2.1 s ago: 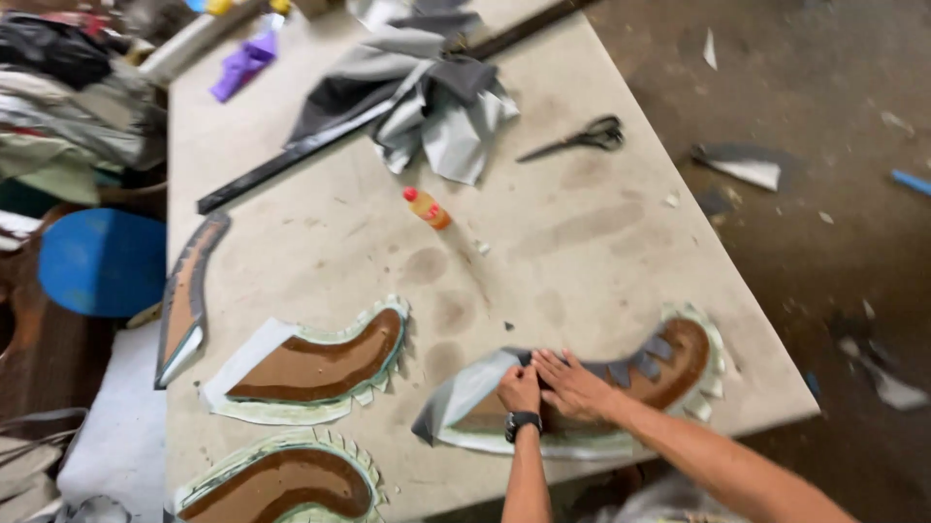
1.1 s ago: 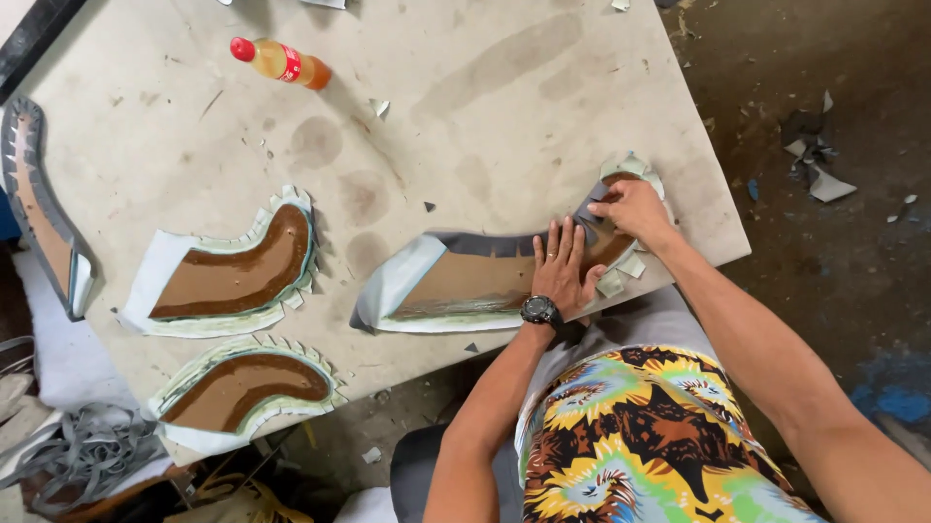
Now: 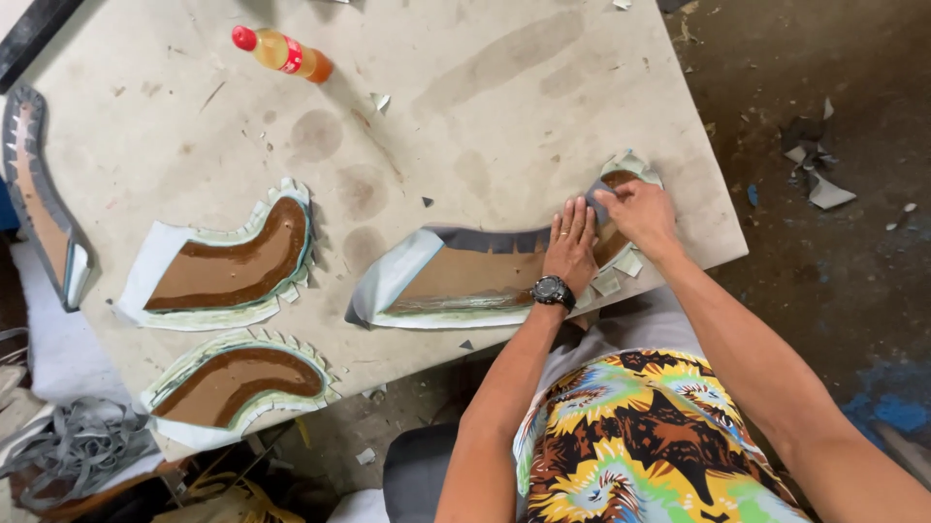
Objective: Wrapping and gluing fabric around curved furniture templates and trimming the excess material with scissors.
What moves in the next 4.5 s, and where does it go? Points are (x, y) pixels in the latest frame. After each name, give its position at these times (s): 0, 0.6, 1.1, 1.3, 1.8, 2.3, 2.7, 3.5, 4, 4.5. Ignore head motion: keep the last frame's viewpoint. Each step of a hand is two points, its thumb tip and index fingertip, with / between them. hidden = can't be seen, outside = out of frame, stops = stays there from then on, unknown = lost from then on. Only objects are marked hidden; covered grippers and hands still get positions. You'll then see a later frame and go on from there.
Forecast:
curved brown template with gray fabric wrap: (521, 267) (521, 271) (518, 274) (519, 272) (509, 273) (506, 273) (507, 271) (532, 276) (499, 282) (503, 269)
left hand: (596, 240)/(594, 207) (593, 241)/(591, 203) (593, 244)/(589, 202) (595, 244)/(593, 202) (590, 248)/(605, 205) (611, 243)/(637, 199) (615, 240)/(637, 199) (625, 218)/(630, 207) (647, 217)/(646, 213) (659, 193)/(668, 190)
right hand: (598, 193)/(616, 198) (605, 199)/(608, 203) (603, 201)/(606, 208) (604, 204)/(606, 212) (673, 200)/(679, 191) (646, 186)/(650, 185) (646, 187)/(653, 192) (651, 188)/(659, 196) (641, 64)/(645, 65) outside

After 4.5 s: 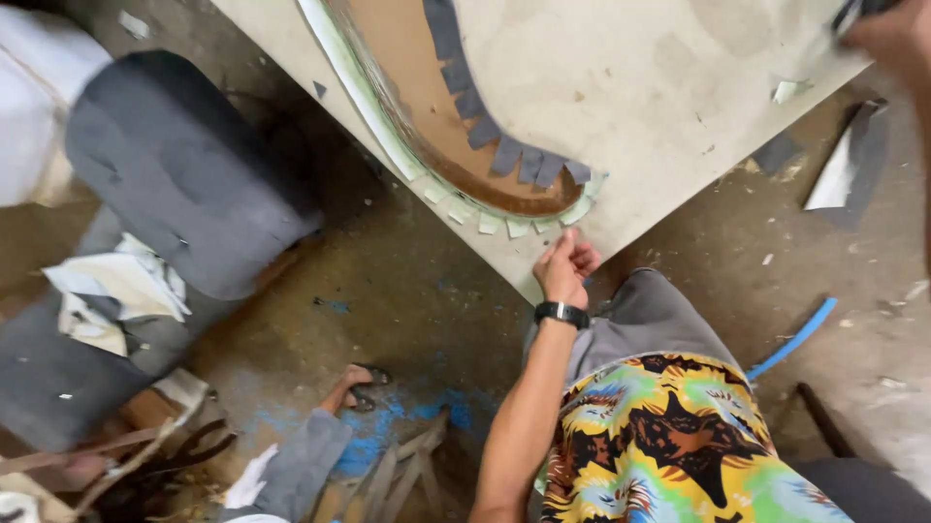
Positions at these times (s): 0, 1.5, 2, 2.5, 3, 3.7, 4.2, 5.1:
black tailor's scissors: (852, 15) (653, 289) (654, 246) (665, 231) (672, 222) (806, 199) (730, 48) (730, 48)
curved brown template with gray fabric wrap: (429, 102) (452, 134) (461, 162) (472, 187) (478, 217) (450, 236) (450, 236) (446, 211)
left hand: (566, 231)/(572, 237) (581, 221)/(580, 217) (588, 213)/(592, 217) (587, 212)/(592, 214) (585, 213)/(592, 214) (638, 290)/(640, 288) (542, 245)/(543, 241) (537, 217)/(542, 193)
right hand: (823, 74)/(845, 70) (667, 326)/(677, 316) (697, 295)/(714, 273) (713, 270)/(720, 248) (721, 257)/(720, 232) (819, 217)/(802, 195) (672, 198)/(676, 175) (566, 233)/(573, 219)

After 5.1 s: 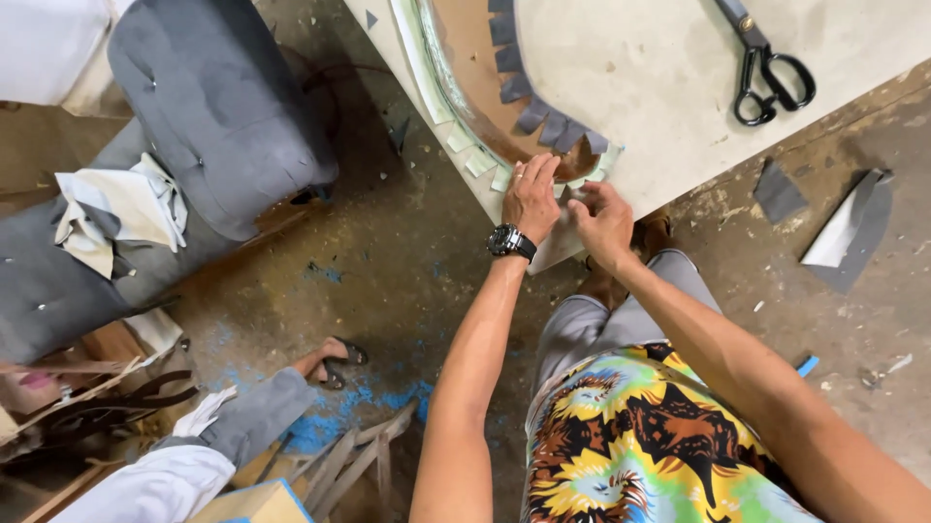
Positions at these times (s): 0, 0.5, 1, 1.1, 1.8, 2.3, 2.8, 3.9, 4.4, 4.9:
black tailor's scissors: (755, 44) (755, 44) (755, 44) (755, 44) (755, 44) (755, 44) (755, 44) (755, 44) (753, 21) (726, 195)
curved brown template with gray fabric wrap: (483, 73) (476, 80) (449, 104) (447, 108) (468, 75) (448, 101) (426, 134) (471, 95) (446, 127) (469, 97)
left hand: (550, 179)/(559, 155) (547, 185)/(562, 165) (566, 186)/(562, 165) (571, 185)/(562, 164) (577, 180)/(570, 163) (567, 176)/(568, 161) (589, 174)/(568, 167) (578, 160)/(576, 144) (604, 151)/(620, 157) (617, 152)/(621, 157)
right hand: (574, 198)/(583, 186) (587, 183)/(581, 186) (577, 164)/(576, 170) (572, 165)/(576, 170) (606, 176)/(596, 163) (597, 160)/(604, 167) (590, 163)/(601, 167) (619, 147)/(603, 146) (756, 86)/(781, 60) (749, 250)/(765, 237)

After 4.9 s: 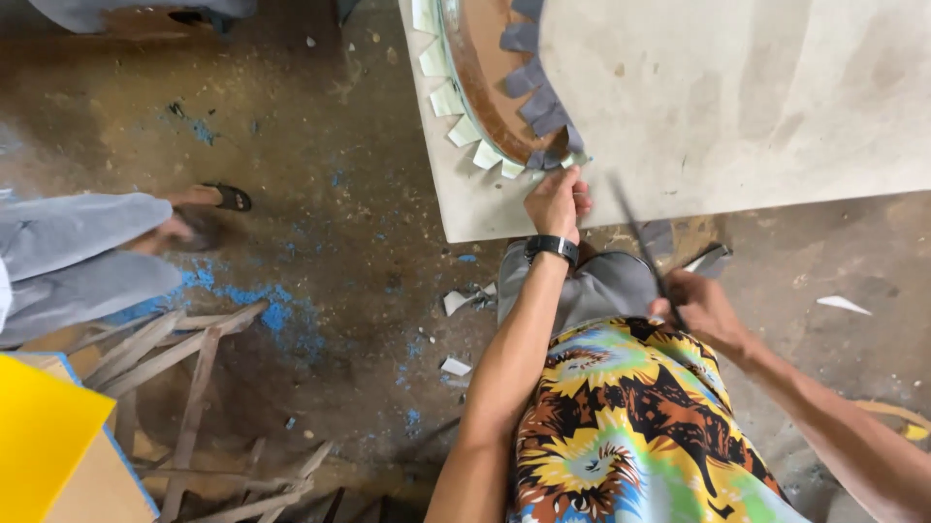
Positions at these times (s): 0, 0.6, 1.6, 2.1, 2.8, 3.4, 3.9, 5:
black tailor's scissors: (646, 254) (607, 246) (599, 240) (656, 225) (646, 202) (652, 200) (652, 192) (664, 137)
curved brown template with gray fabric wrap: (495, 70) (492, 88) (494, 97) (497, 97) (491, 103) (491, 102) (491, 97) (488, 73)
right hand: (641, 310)/(656, 302) (603, 292)/(624, 288) (590, 290)/(609, 289) (681, 283)/(698, 282) (688, 248)/(708, 248) (723, 233)/(711, 240) (695, 243)/(723, 224) (730, 180)/(739, 126)

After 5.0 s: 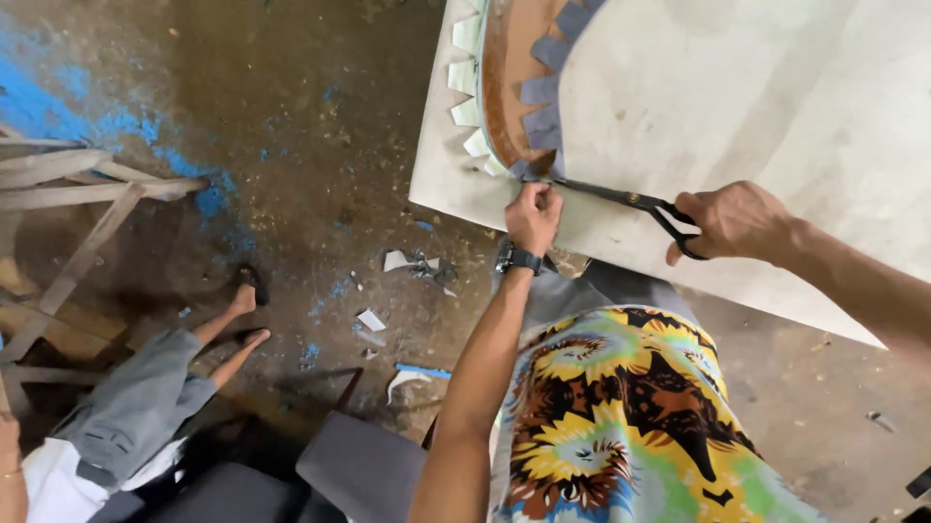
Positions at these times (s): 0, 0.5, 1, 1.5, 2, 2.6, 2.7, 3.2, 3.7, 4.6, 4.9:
black tailor's scissors: (634, 200) (635, 189) (751, 190) (744, 209) stops
curved brown template with gray fabric wrap: (516, 70) (515, 57) (525, 10) (519, 58) (506, 70) (503, 74) (502, 76) (511, 88) (516, 87) (512, 65) (504, 55)
left hand: (552, 190)/(550, 188) (551, 184)/(550, 183) (519, 343)/(505, 354) (544, 200)/(540, 181) (534, 178)/(527, 183) (534, 178)/(525, 169) (530, 177)/(524, 168) (521, 170)/(523, 164) (522, 172)/(523, 163) (551, 175)/(530, 171) (533, 172)/(524, 173)
right hand: (668, 260)/(695, 219) (668, 241)/(692, 196) (770, 244)/(766, 206) (574, 175)/(553, 171) (551, 174)/(558, 171) (564, 178)/(546, 174) (559, 176)/(551, 176) (558, 169)/(542, 165) (550, 164)/(551, 167) (559, 184)/(573, 183) (561, 196)/(572, 191)

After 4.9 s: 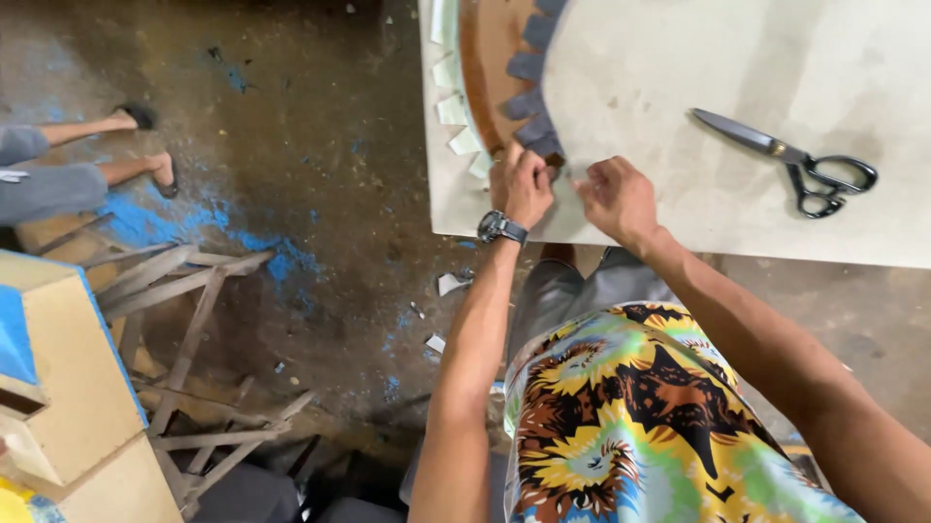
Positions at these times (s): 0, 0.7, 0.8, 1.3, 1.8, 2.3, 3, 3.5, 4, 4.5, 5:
black tailor's scissors: (784, 151) (772, 147) (771, 147) (759, 157) (618, 226) (512, 254) (487, 197) (490, 200) (503, 209) (661, 219) (709, 143)
curved brown template with gray fabric wrap: (495, 65) outside outside (489, 0) outside outside outside outside outside outside outside
left hand: (547, 168)/(538, 171) (569, 157)/(545, 159) (555, 155)/(539, 163) (545, 156)/(527, 165) (541, 157)/(528, 167) (531, 157)/(527, 156) (529, 155)/(527, 150) (529, 157)/(529, 152) (526, 157)/(522, 157) (527, 155)/(524, 163) (549, 158)/(533, 157)
right hand: (579, 184)/(591, 176) (828, 187)/(818, 167) (824, 186)/(818, 167) (788, 207)/(801, 181) (590, 284)/(593, 273) (482, 283)/(471, 293) (444, 199)/(436, 224) (447, 203)/(440, 228) (484, 212)/(462, 240) (602, 262)/(620, 277) (620, 185)/(637, 170)

